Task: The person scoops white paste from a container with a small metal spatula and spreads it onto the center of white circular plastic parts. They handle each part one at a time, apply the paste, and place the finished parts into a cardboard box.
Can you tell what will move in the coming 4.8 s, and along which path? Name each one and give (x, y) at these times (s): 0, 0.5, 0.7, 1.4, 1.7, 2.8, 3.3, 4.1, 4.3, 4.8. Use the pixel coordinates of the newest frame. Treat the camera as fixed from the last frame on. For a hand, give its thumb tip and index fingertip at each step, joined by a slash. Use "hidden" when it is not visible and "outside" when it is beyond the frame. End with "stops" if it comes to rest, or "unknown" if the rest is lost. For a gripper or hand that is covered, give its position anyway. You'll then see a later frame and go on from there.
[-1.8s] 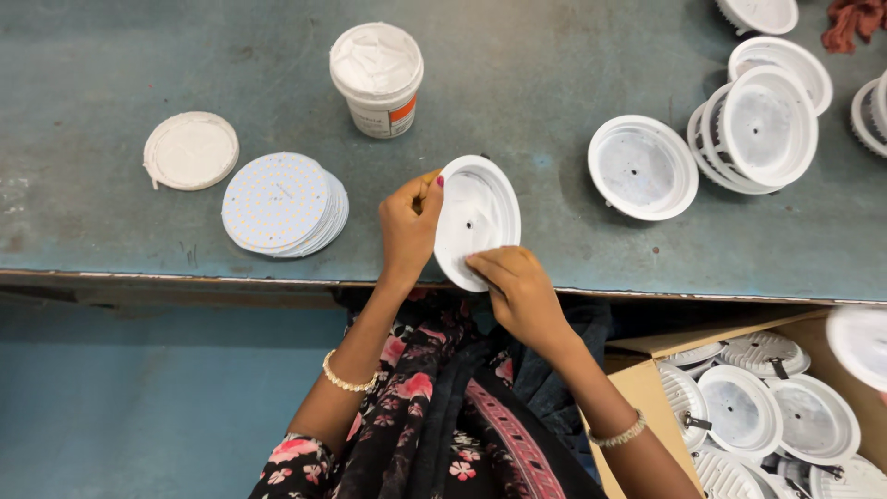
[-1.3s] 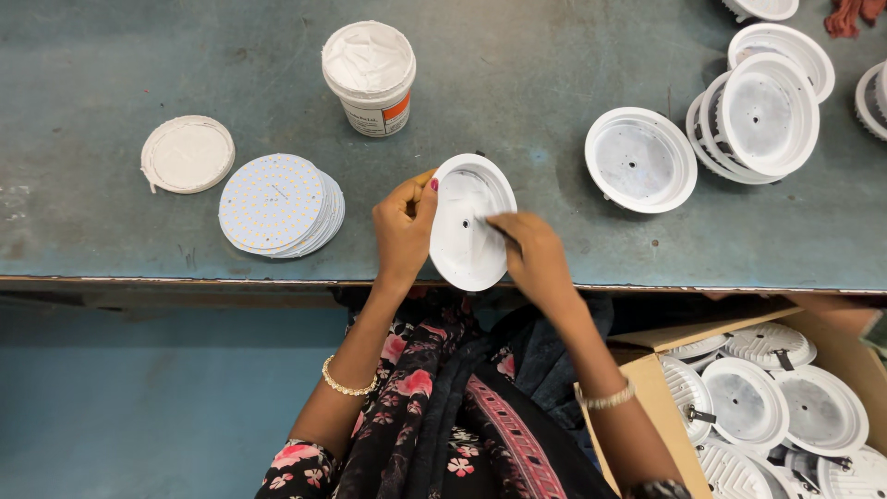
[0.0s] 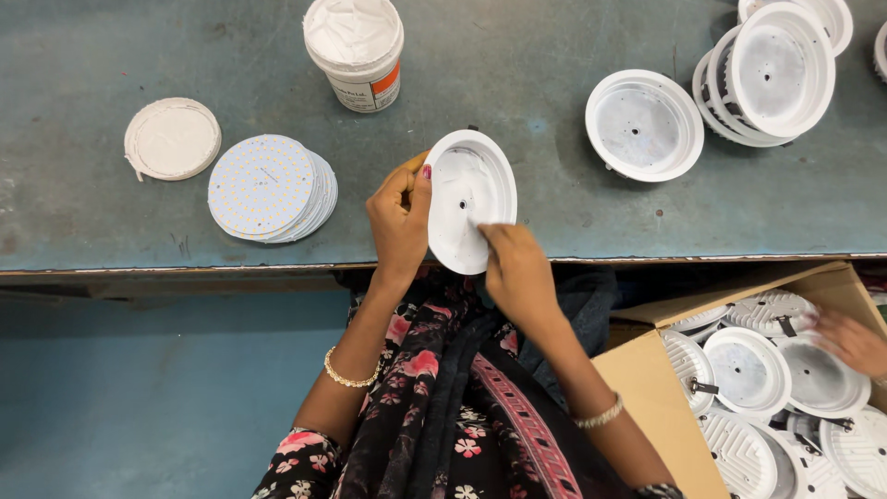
small metal spatula: (478, 229) (475, 240) (456, 194) (364, 35) (362, 25) outside outside (403, 166) (384, 198) (469, 199)
white round plastic housing: (468, 202) (470, 201) (469, 186) stops
round LED board: (261, 184) (261, 184) (261, 184) (261, 184) (259, 193) (237, 189) (248, 181) (312, 205) (343, 213) (399, 222)
left hand: (426, 170)/(423, 194) (428, 175)/(423, 202) (414, 156)/(416, 166) (347, 184)/(236, 130) (343, 178)/(235, 125) (256, 143)/(313, 124) (256, 126)/(327, 103) (311, 171)/(371, 136) (336, 191)/(404, 152) (377, 195)/(439, 166)
right hand: (495, 248)/(481, 225) (473, 250)/(471, 217) (460, 204)/(457, 168) (378, 39)/(353, 19) (373, 33)/outside outside (442, 9)/(437, 1) (413, 176)/(399, 134) (405, 228)/(384, 190) (467, 208)/(449, 182)

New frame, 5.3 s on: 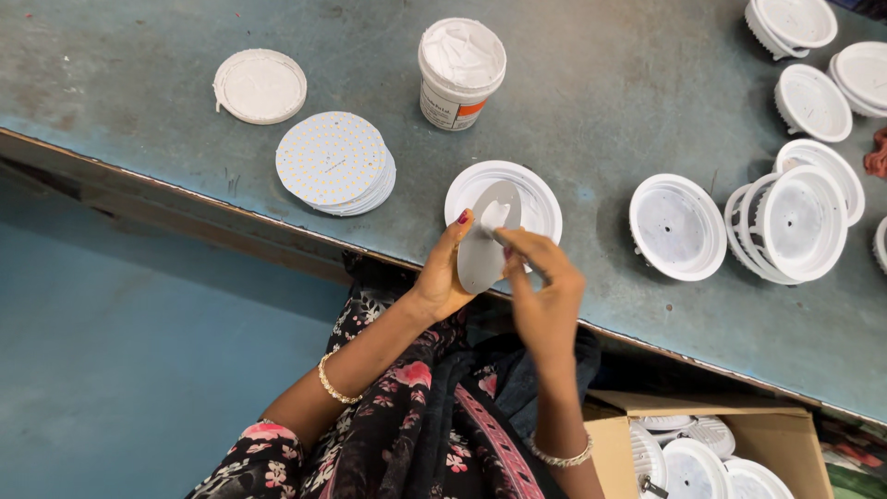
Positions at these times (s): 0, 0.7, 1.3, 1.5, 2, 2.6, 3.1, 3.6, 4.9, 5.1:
small metal spatula: (507, 243) (543, 238) (548, 231) (524, 246) (524, 286) (505, 279) (535, 257) (561, 225) (526, 232) (521, 270)
round LED board: (488, 237) (508, 232) (513, 237) (508, 235) (508, 239) (498, 215) (506, 214) (509, 210) (515, 225) (507, 224)
left hand: (459, 218)/(497, 209) (501, 249)/(516, 204) (486, 207)/(523, 210) (483, 196)/(523, 203) (470, 185)/(526, 197) (462, 202)/(504, 194) (476, 207)/(507, 186) (480, 204)/(509, 180) (464, 184)/(519, 184) (458, 184)/(515, 186)
right hand: (513, 254)/(509, 229) (529, 236)/(537, 234) (534, 231)/(535, 209) (520, 247)/(514, 222) (533, 285)/(522, 262) (509, 287)/(508, 254) (525, 255)/(525, 239) (545, 230)/(546, 214) (530, 244)/(514, 217) (527, 271)/(509, 246)

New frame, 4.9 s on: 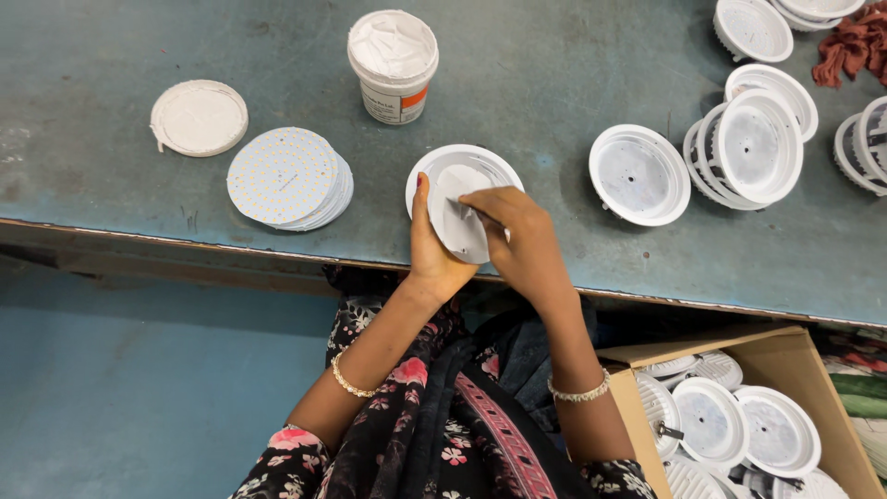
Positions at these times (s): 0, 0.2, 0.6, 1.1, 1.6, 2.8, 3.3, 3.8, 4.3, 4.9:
small metal spatula: (481, 213) (483, 252) (483, 194) (507, 247) (575, 234) (672, 249) (675, 253) (659, 239) (409, 47) (402, 57)
white round plastic housing: (466, 198) (466, 198) (466, 198) (466, 198) (466, 198) (526, 97) (661, 17) stops
round LED board: (468, 209) (459, 210) (468, 219) (466, 209) (447, 166) (527, 100) (661, 19) stops
white round plastic housing: (639, 175) (639, 175) (639, 175) (639, 175) (639, 175) (639, 175) (641, 179) (531, 178) (496, 186) (491, 180)
left hand: (413, 178)/(471, 167) (406, 179)/(467, 169) (423, 183)/(480, 175) (412, 171)/(476, 165) (414, 148)/(462, 136) (490, 102)/(478, 91) (617, 142)/(612, 126) (503, 149)/(502, 143) (502, 154)/(475, 156) (508, 149)/(491, 154)
right hand: (488, 225)/(466, 201) (491, 252)/(466, 231) (490, 203)/(472, 174) (503, 250)/(484, 225) (580, 244)/(572, 224) (668, 243)/(675, 233) (670, 251)/(679, 238) (656, 234)/(660, 225) (419, 49)/(403, 41) (406, 61)/(393, 52)

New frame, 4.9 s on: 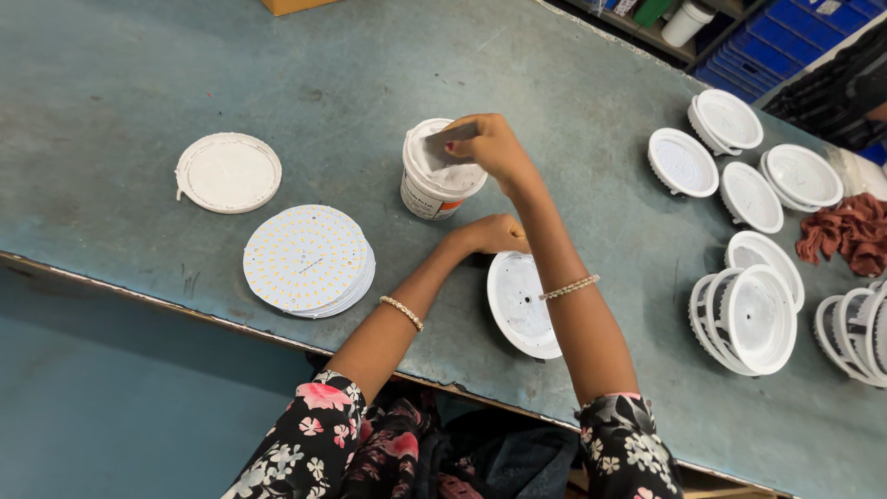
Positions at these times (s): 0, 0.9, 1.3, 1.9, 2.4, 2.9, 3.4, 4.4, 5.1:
small metal spatula: (452, 144) (491, 130) (492, 123) (494, 131) (494, 145) (479, 121) (483, 148) (526, 114) (587, 276)
left hand: (527, 250)/(507, 249) (535, 252)/(507, 249) (534, 252)/(510, 247) (535, 251)/(511, 247) (535, 251)/(513, 245) (536, 250)/(515, 244) (537, 250)/(517, 244) (541, 251)/(524, 242) (541, 252)/(511, 257)
right hand: (456, 150)/(443, 137) (489, 130)/(484, 118) (486, 125)/(489, 111) (490, 126)/(502, 113) (492, 142)/(489, 114) (476, 119)/(482, 97) (484, 146)/(496, 126) (539, 115)/(534, 99) (599, 287)/(592, 270)

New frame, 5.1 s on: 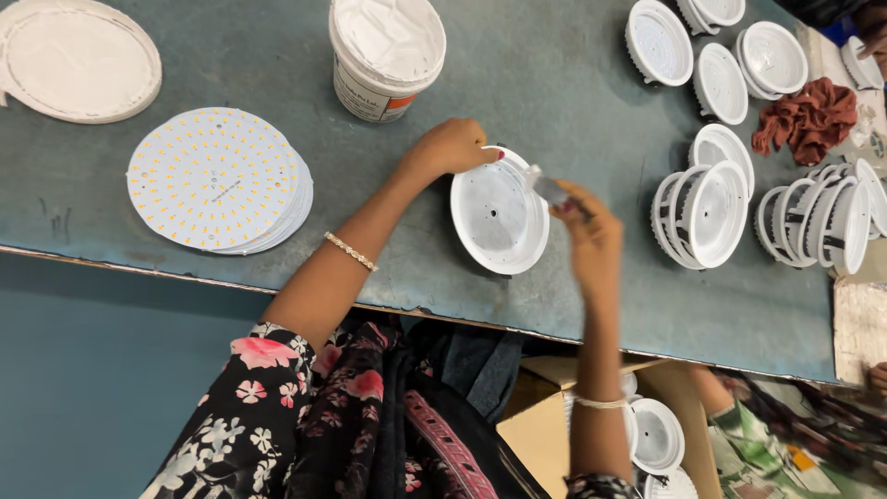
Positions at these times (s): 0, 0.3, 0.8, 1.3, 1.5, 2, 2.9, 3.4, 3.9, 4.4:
small metal spatula: (553, 191) (509, 215) (555, 238) (565, 209) (567, 196) (531, 229) (541, 238) (521, 252) (530, 228) (556, 200)
white round plastic housing: (499, 211) (497, 215) (516, 218) (525, 228) (525, 225) (522, 223) (519, 217) stops
left hand: (498, 157)/(463, 161) (502, 156)/(465, 162) (529, 155)/(500, 163) (546, 170)/(514, 176) (547, 167)/(514, 175) (538, 161)/(509, 169) (524, 155)/(495, 163) (529, 158)/(497, 165) (526, 158)/(496, 162) (534, 151)/(497, 158)
right hand: (565, 205)/(559, 184) (511, 233)/(509, 206) (554, 237)/(556, 226) (564, 201)/(569, 220) (558, 190)/(563, 197) (523, 229)/(516, 206) (545, 242)/(538, 224) (510, 249)/(518, 253) (528, 238)/(529, 228) (548, 200)/(550, 211)

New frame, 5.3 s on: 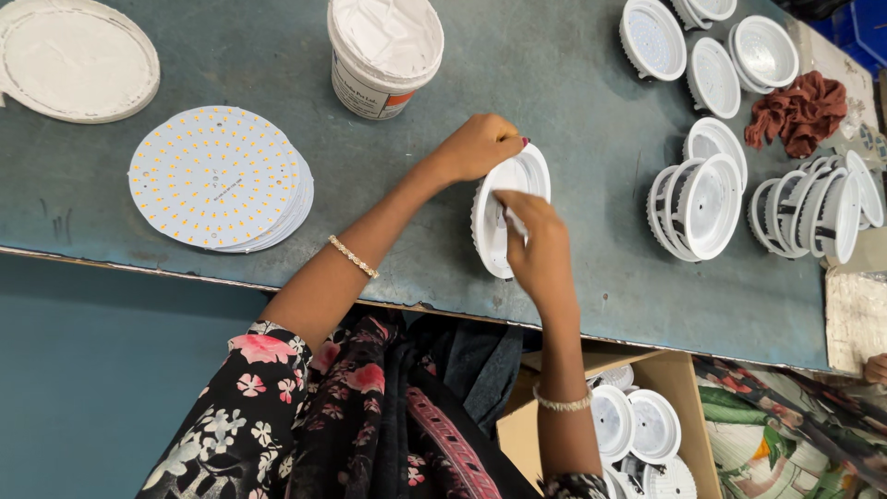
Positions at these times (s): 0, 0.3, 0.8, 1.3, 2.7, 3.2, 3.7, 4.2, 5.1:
small metal spatula: (514, 220) (524, 261) (512, 249) (535, 219) (509, 244) (544, 199) (554, 218) (509, 233) (545, 235)
left hand: (521, 142)/(489, 150) (519, 142)/(486, 149) (517, 141)/(484, 149) (518, 146)/(485, 153) (516, 143)/(483, 151) (515, 145)/(482, 153) (516, 153)/(484, 161) (521, 156)/(508, 157) (312, 107)/(161, 21)
right hand: (514, 223)/(500, 194) (530, 259)/(507, 236) (514, 255)/(498, 235) (531, 222)/(520, 205) (504, 248)/(503, 233) (542, 205)/(537, 189) (541, 223)/(540, 207) (500, 234)/(498, 218) (538, 233)/(539, 220)

